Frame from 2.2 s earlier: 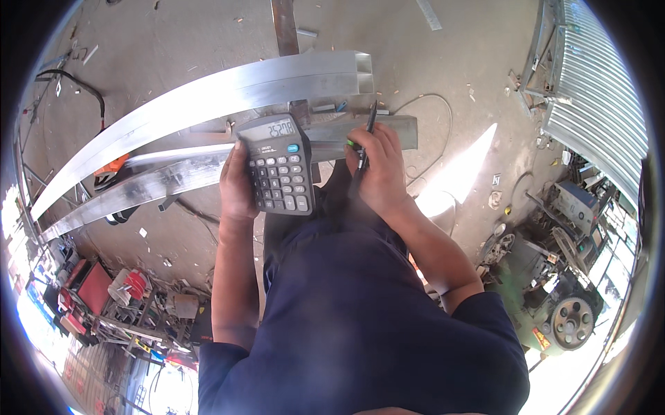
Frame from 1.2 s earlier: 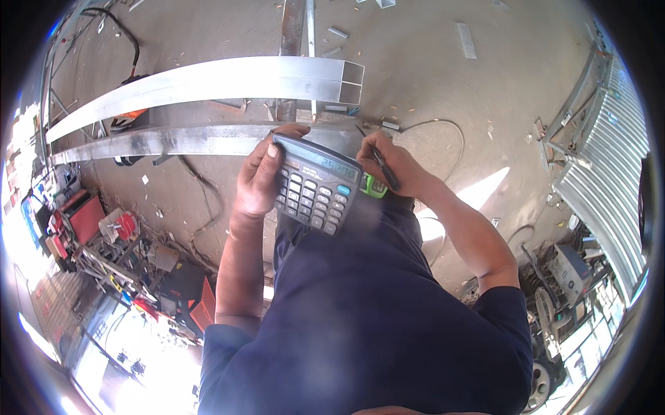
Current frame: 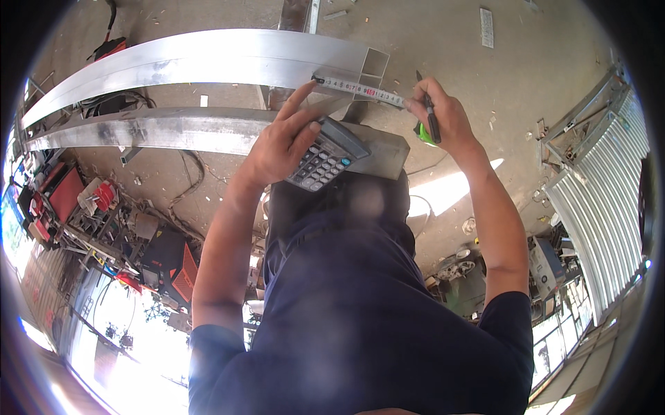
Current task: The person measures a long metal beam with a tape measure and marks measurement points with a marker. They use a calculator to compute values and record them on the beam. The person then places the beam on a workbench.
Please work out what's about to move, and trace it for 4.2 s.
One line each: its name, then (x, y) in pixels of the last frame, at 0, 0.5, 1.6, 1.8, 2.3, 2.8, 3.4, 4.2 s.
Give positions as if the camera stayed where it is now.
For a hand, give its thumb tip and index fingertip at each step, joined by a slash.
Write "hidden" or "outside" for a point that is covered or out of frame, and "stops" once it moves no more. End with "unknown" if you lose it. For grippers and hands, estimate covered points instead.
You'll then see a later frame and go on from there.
black calculator: (326, 155) (329, 153) (329, 154) (328, 153) (329, 154) (329, 153) (304, 201) (182, 258)
green tape measure: (426, 133) (424, 129) (421, 130) (421, 130) (420, 129) (419, 130) (428, 176) (205, 284)
black marker: (430, 112) (429, 110) (427, 112) (425, 111) (425, 109) (424, 110) (440, 155) (202, 284)
left hand: (314, 126)/(324, 109) (315, 126)/(320, 112) (312, 127)/(318, 114) (311, 125)/(317, 113) (312, 123)/(317, 112) (310, 123)/(315, 111) (269, 168)/(289, 155) (164, 258)/(168, 247)
right hand: (408, 104)/(421, 96) (408, 102)/(420, 96) (407, 104)/(419, 100) (405, 104)/(418, 99) (405, 103)/(417, 97) (405, 104)/(417, 97) (418, 144)/(431, 138) (186, 279)/(189, 263)

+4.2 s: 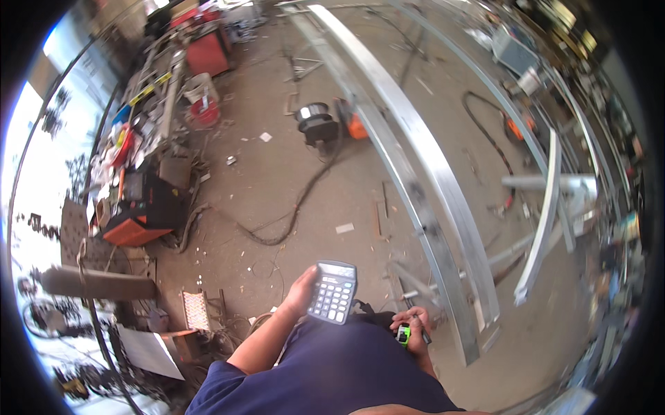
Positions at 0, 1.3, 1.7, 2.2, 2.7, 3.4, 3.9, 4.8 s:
black calculator: (332, 293) (169, 95) (160, 79) (162, 72) (149, 115) (151, 144) (151, 144) (143, 123)
green tape measure: (403, 334) (241, 103) (188, 73) (186, 68) (201, 71) (176, 93) (169, 102) (168, 97)
black marker: (423, 332) (250, 95) (193, 69) (188, 67) (202, 68) (179, 90) (173, 101) (176, 87)
left hand: (316, 269)/(327, 271) (161, 113)/(167, 111) (155, 98)/(161, 96) (159, 97)/(162, 98) (149, 145)/(153, 146) (155, 167)/(159, 171) (155, 165)/(159, 171) (143, 151)/(146, 159)
right hand: (415, 319)/(410, 314) (239, 102)/(245, 97) (184, 77)/(189, 74) (181, 73)/(183, 73) (197, 75)/(199, 74) (175, 96)/(177, 92) (172, 105)/(168, 100) (174, 89)/(174, 88)

